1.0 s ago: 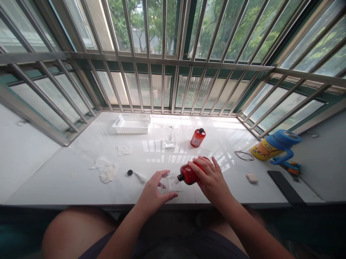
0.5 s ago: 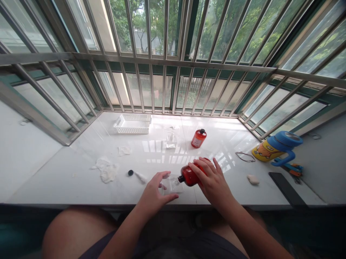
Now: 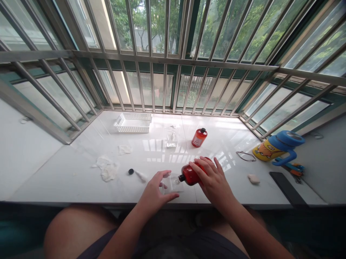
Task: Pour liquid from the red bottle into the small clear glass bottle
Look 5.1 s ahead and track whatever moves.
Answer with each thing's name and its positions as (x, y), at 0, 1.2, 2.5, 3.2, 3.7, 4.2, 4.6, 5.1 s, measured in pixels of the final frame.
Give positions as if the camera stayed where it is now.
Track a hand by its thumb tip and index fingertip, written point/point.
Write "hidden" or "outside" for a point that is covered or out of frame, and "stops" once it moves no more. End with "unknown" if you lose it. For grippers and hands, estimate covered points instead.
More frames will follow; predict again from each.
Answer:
red bottle with white label: (194, 172) (194, 171) (197, 169) (199, 168) (199, 168) stops
right hand: (200, 174)/(190, 164) (200, 174)/(190, 163) (203, 172)/(193, 162) (204, 171)/(194, 162) stops

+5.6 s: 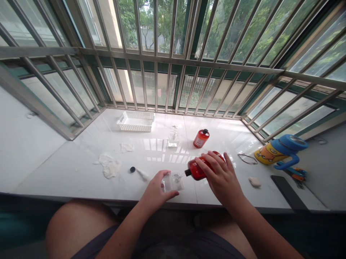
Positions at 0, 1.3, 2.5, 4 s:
red bottle with white label: (203, 166) (203, 164) (201, 165) (196, 164)
right hand: (207, 170)/(197, 160) (208, 168)/(195, 160) (207, 169)/(193, 161) (198, 169)/(185, 164)

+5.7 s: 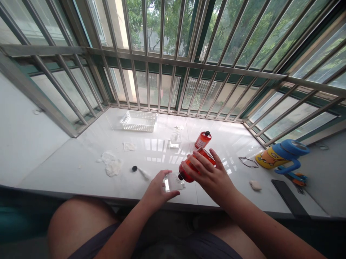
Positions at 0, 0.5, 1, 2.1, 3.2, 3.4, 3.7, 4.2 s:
red bottle with white label: (195, 165) (196, 170) hidden (202, 163) stops
small clear glass bottle: (174, 183) (173, 180) (175, 176) hidden (175, 176) stops
white spray pump top: (145, 175) (145, 175) (145, 175) (185, 182) (178, 173) stops
left hand: (178, 193)/(172, 173) (177, 188)/(173, 170) (176, 187)/(171, 164) (180, 189)/(183, 176) (176, 184)/(173, 163) (176, 184)/(173, 163) (176, 184)/(173, 163) (178, 181)/(176, 169)
right hand: (197, 170)/(184, 166) (197, 175)/(199, 161) unknown

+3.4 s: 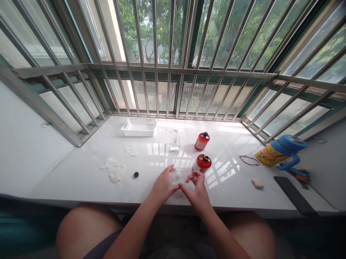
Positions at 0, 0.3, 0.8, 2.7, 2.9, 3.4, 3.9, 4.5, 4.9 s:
left hand: (177, 186)/(174, 165) (178, 186)/(173, 165) (179, 183)/(177, 171) (180, 182)/(178, 171) (180, 182)/(178, 171) (180, 182)/(177, 171) (180, 182)/(177, 171) (179, 183)/(175, 169) (179, 184)/(175, 169)
right hand: (180, 184)/(191, 173) (179, 187)/(189, 175) (283, 186)/(285, 185) (301, 205)/(307, 208) (301, 207)/(308, 208) (302, 205)/(304, 205) (322, 202)/(329, 205) (181, 184)/(184, 170) (177, 177)/(185, 172)

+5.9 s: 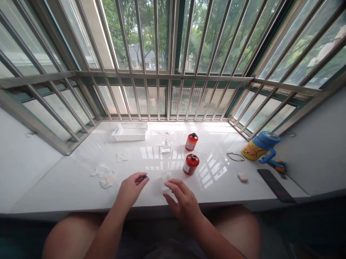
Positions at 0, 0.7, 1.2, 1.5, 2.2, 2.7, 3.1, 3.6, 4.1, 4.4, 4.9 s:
small black screw cap: (142, 178) (195, 157) stops
left hand: (148, 178)/(147, 175) (192, 174)/(188, 156) (194, 168)/(192, 147) (195, 167)/(193, 149) (196, 168)/(193, 149) (194, 167)/(193, 149) (195, 167)/(193, 149) (196, 168)/(193, 149) (196, 168)/(193, 149) (196, 169)/(194, 150) (155, 164)/(159, 163)
right hand: (168, 194)/(164, 185) (197, 161)/(196, 156) (195, 158)/(192, 154) (196, 157)/(191, 155) (196, 158)/(197, 152) (197, 163)/(199, 153) (199, 166)/(192, 156) (206, 165)/(197, 153) (205, 166)/(195, 152) (206, 164)/(200, 156) (200, 164)/(202, 156)

